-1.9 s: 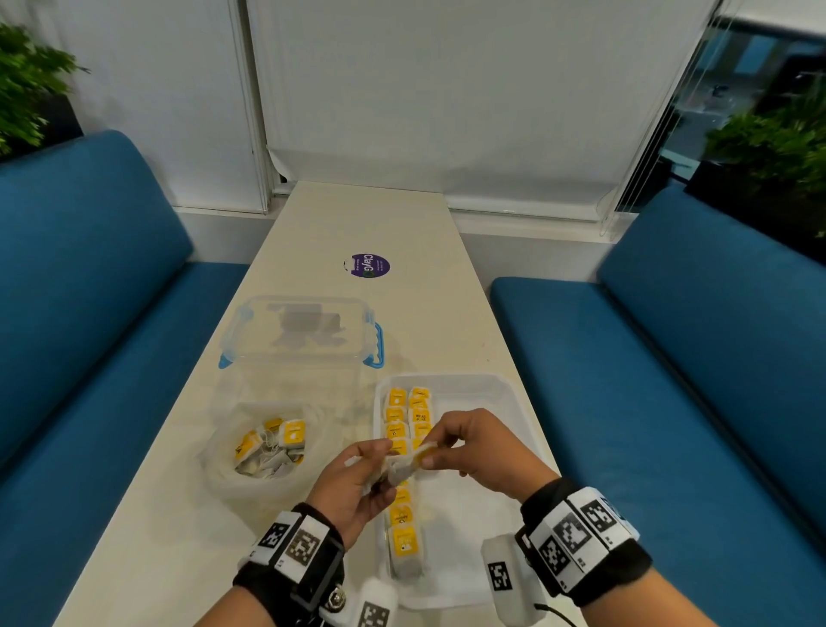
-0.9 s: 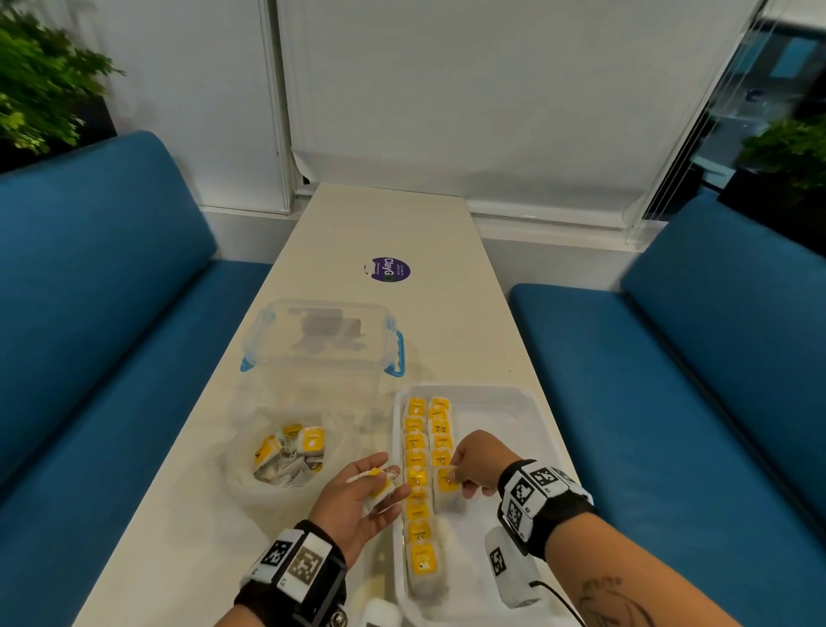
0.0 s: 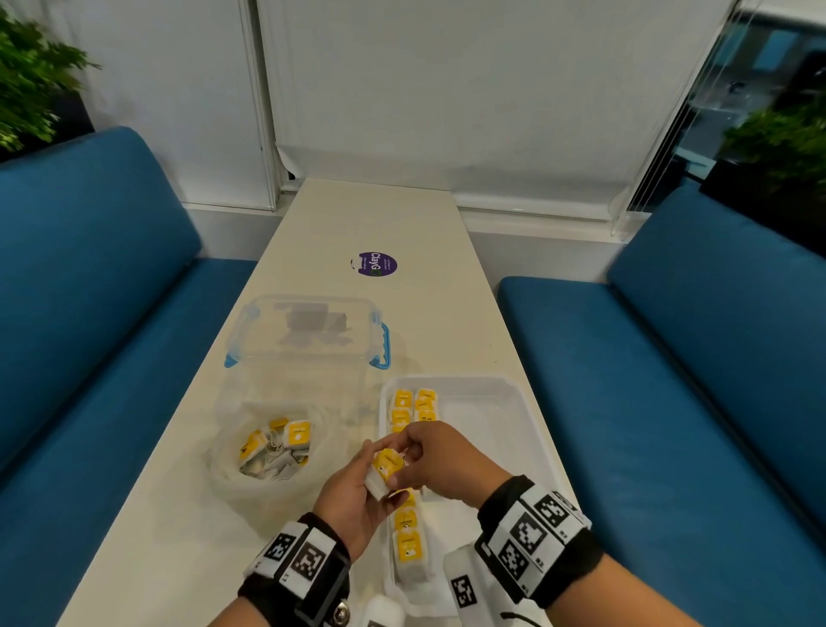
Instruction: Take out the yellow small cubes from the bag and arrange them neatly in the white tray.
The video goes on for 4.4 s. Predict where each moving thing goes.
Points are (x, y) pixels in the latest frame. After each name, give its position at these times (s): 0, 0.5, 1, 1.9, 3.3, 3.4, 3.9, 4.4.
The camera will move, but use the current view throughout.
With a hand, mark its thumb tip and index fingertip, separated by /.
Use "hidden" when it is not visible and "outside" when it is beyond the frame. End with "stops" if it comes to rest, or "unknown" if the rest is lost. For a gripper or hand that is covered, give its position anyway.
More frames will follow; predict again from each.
yellow-tagged tea bag cube: (386, 468) (407, 448) (438, 437) (436, 485) stops
yellow-tagged tea bag cube: hidden hidden (384, 482) (384, 473) (417, 495) (428, 491) (444, 468) (451, 480)
left hand: (373, 438)/(405, 434) (401, 466)/(405, 467) (381, 489)/(393, 456) (381, 474)/(377, 453) (389, 471)/(395, 472) (389, 471)/(394, 473) (379, 478)/(385, 476) (370, 476)/(377, 471)
right hand: (388, 482)/(391, 458) (408, 450)/(418, 449) (436, 432)/(443, 439) (444, 485)/(444, 473) (422, 477)/(429, 476) (433, 472)/(441, 472) (450, 468)/(453, 470) (460, 468)/(460, 472)

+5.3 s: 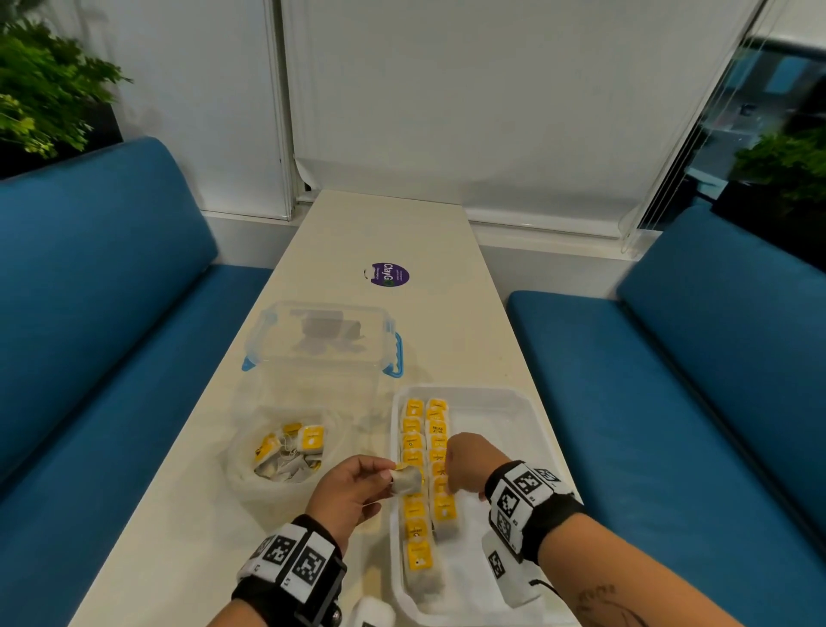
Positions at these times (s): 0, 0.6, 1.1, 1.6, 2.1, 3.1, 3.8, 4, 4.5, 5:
yellow-tagged tea bag cube: (408, 480) (428, 474) (444, 470) (448, 524) (445, 525) hidden hidden hidden (443, 525) (443, 525)
bunch of yellow-tagged tea bags: (289, 452) (289, 452) (289, 452) (289, 452) (289, 452) (274, 456) (265, 464) (258, 458) (291, 384) (375, 410)
left hand: (388, 476)/(393, 471) (412, 470)/(421, 466) (399, 500)/(395, 452) (399, 526)/(393, 467) (400, 526)/(393, 467) (264, 448)/(261, 430) (245, 463)/(245, 418) (242, 468)/(243, 426) (236, 424)/(248, 410) (296, 384)/(375, 377)
right hand: (451, 485)/(452, 469) (420, 475)/(421, 453) (449, 464)/(455, 462) (456, 507)/(457, 511) (463, 519)/(461, 512) (294, 445)/(282, 431) (281, 483)/(275, 466) (269, 464)/(257, 459) (280, 386)/(290, 360) (372, 413)/(378, 385)

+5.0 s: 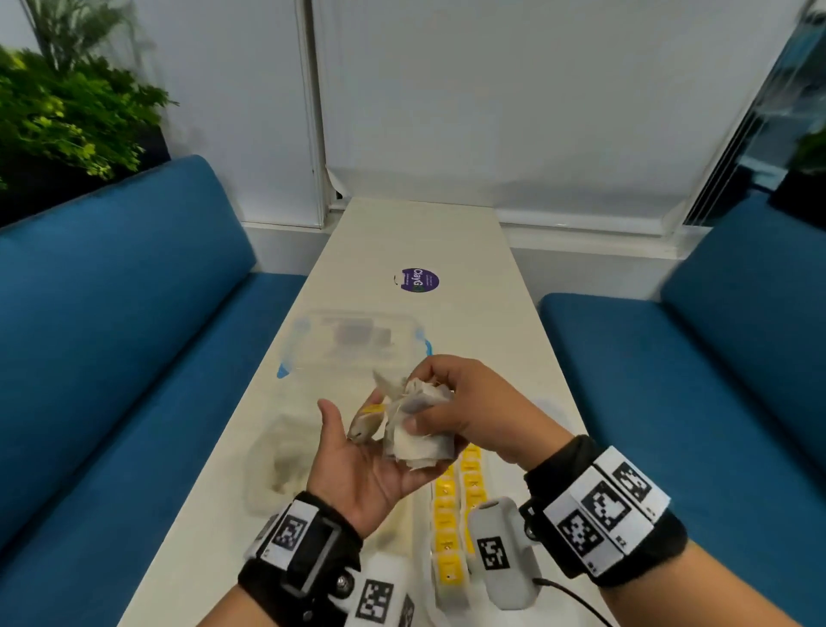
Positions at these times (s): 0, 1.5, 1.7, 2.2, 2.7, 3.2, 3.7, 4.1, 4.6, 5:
bunch of yellow-tagged tea bags: (407, 421) (426, 455) (405, 460) (396, 477) (403, 484) (402, 489) (442, 491) (458, 496) (442, 490) (444, 471)
yellow-tagged tea bag cube: hidden (478, 431) (474, 432) (505, 486) (486, 584) (484, 574) stops
left hand: (328, 394)/(405, 387) (429, 419)/(452, 428) (408, 425)/(423, 428) (395, 438)/(409, 439) (401, 444)/(416, 452) (403, 449)/(420, 458) (453, 462)/(459, 476) (468, 472)/(476, 481) (441, 450)/(454, 468) (446, 448)/(465, 453)
right hand: (403, 425)/(409, 397) (467, 438)/(471, 402) (476, 426)/(477, 426) (499, 476)/(519, 484) (494, 561)/(493, 567) (481, 553)/(497, 552) (482, 445)/(481, 442) (467, 428)/(463, 425) (432, 491)/(444, 479) (459, 465)/(473, 462)

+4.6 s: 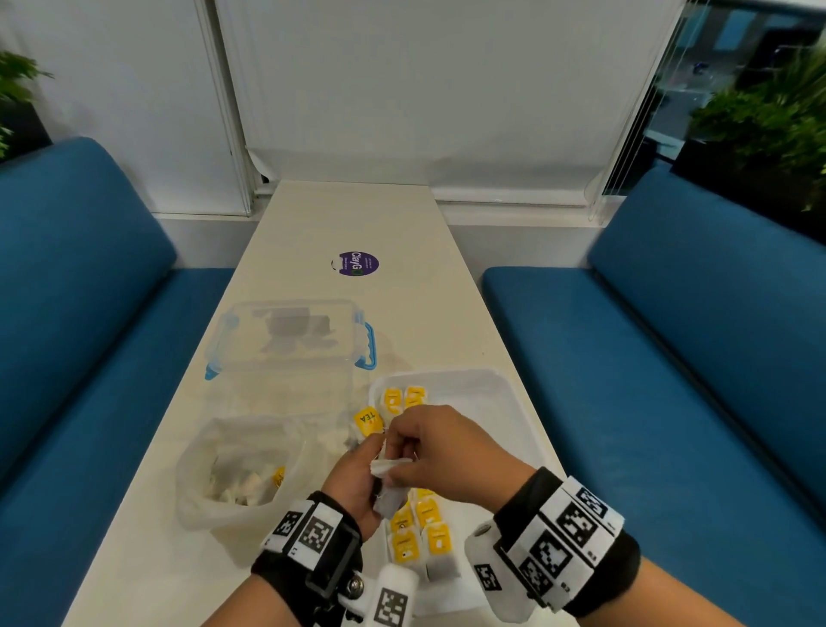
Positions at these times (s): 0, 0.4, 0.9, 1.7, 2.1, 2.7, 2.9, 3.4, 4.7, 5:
bunch of yellow-tagged tea bags: (388, 472) (389, 453) (392, 436) (387, 452) (392, 465) (401, 476) (365, 459) (284, 483) (410, 483) (386, 471)
yellow-tagged tea bag cube: hidden (397, 521) (426, 571) stops
left hand: (386, 433)/(398, 448) (390, 429)/(410, 432) (381, 416)/(406, 418) (381, 423)/(395, 429) (387, 432)/(400, 440) (407, 437)/(412, 439) (368, 427)/(373, 425) (290, 444)/(281, 454) (427, 484)/(412, 456) (394, 475)/(391, 449)
right hand: (375, 475)/(388, 461) (402, 444)/(414, 440) (417, 414)/(403, 390) (401, 438)/(382, 430) (398, 457)/(385, 444) (405, 444)/(413, 451) (407, 429)/(410, 430) (356, 478)/(364, 463) (403, 448)/(414, 445) (444, 400)/(447, 402)

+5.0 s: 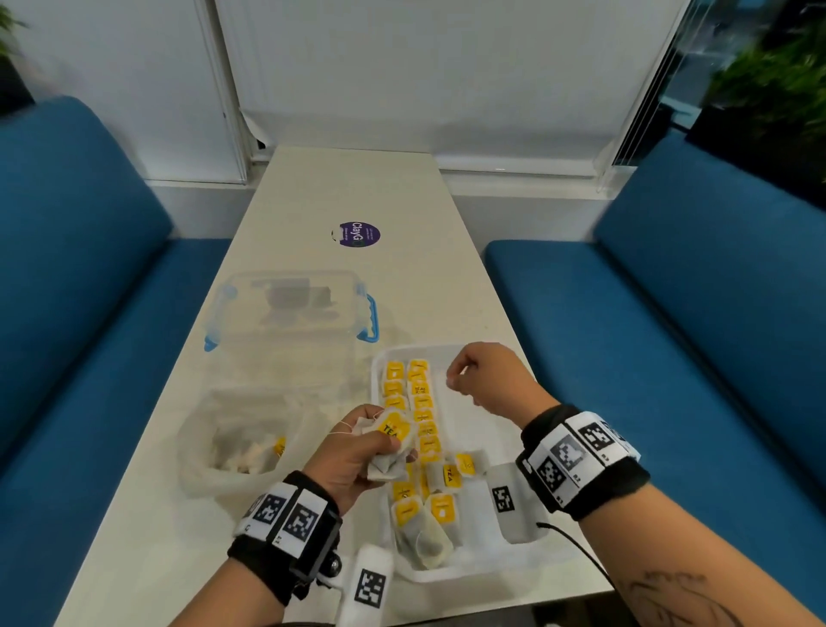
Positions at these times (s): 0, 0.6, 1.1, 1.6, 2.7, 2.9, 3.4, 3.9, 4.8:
bunch of yellow-tagged tea bags: (390, 443) (376, 442) (407, 441) (382, 435) (396, 440) (403, 439) (389, 414) (385, 422) (387, 422)
yellow-tagged tea bag cube: (427, 539) (427, 539) (427, 539) (426, 538) (410, 423) (409, 432) hidden hidden hidden
yellow-tagged tea bag cube: (447, 476) (447, 476) (447, 476) (447, 476) (447, 476) (447, 476) (444, 474) (467, 400) (452, 378)
left hand: (398, 448)/(395, 422) (386, 440)/(378, 424) (428, 430)/(409, 412) (395, 426)/(391, 419) (430, 439)/(419, 412) (417, 399)/(419, 408) (398, 409)/(400, 393) (395, 417)/(397, 400) (396, 419)/(399, 402)
right hand: (448, 374)/(451, 376) (468, 446)/(476, 443) (412, 415)/(426, 417) (441, 514)/(428, 497) (422, 423)/(410, 421) (430, 422)/(412, 427) (459, 486)/(456, 456) (470, 384)/(455, 386) (460, 381)/(454, 383)

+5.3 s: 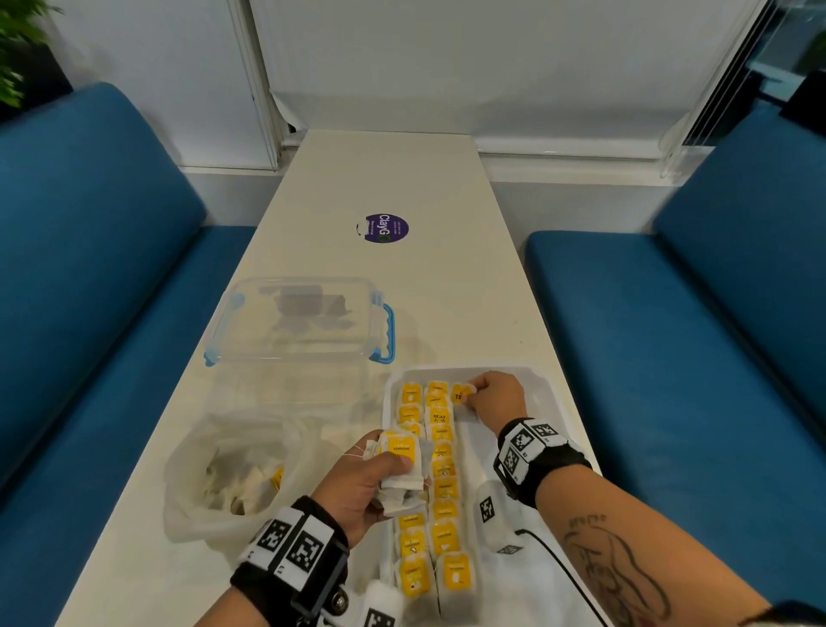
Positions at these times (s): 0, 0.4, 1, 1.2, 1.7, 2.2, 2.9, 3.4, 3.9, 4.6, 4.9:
bunch of yellow-tagged tea bags: (400, 468) (405, 465) (412, 505) (411, 507) (413, 499) (397, 476) (373, 472) (380, 480) (384, 499) (381, 505) (379, 497)
yellow-tagged tea bag cube: (401, 450) (404, 446) (418, 472) (414, 475) (431, 460) (498, 398) (468, 409) stops
yellow-tagged tea bag cube: hidden hidden hidden hidden hidden (464, 485) (464, 485) (464, 485) (476, 491) (490, 455) (478, 446)
left hand: (413, 464)/(414, 445) (416, 461)/(417, 438) (427, 467)/(435, 463) (419, 465)/(432, 463) (410, 451)/(423, 454) (404, 446)/(404, 447) (381, 445)/(382, 449) (388, 452)/(388, 455) (394, 466)/(393, 472) (391, 475)/(390, 478) (390, 467)/(392, 472)
right hand: (470, 399)/(467, 396) (464, 392)/(468, 380) (421, 499)/(419, 454) (420, 504)/(421, 462) (428, 459)/(452, 457) (503, 396)/(510, 392) (482, 407)/(479, 408) (475, 439)/(474, 429) (469, 475)/(484, 471) (499, 446)/(488, 440) (490, 442)/(481, 434)

